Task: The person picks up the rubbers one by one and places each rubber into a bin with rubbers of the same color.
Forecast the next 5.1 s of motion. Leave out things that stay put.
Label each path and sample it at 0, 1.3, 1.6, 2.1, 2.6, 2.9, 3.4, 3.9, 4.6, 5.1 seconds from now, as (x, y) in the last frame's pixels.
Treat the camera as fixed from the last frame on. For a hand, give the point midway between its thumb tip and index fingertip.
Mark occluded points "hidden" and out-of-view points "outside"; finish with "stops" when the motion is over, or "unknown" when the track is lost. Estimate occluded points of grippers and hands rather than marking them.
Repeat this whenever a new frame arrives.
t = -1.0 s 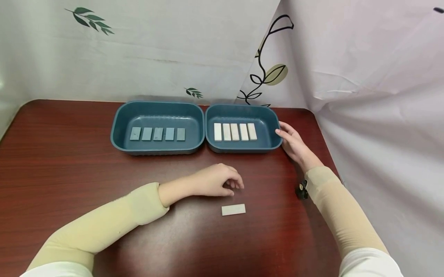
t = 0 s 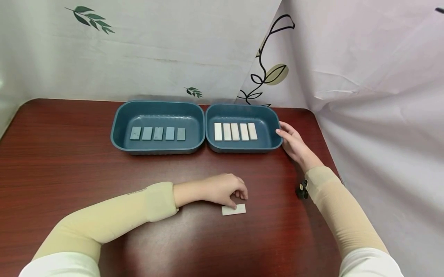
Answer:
white rectangular rubber: (234, 209) (234, 209) (233, 210) (232, 208) (232, 203) (236, 197) (244, 182) (255, 167) (262, 146) (262, 133)
left hand: (239, 207) (239, 214) (237, 214) (235, 212) (237, 203) (240, 197) (249, 180) (258, 158) (262, 137) (261, 123)

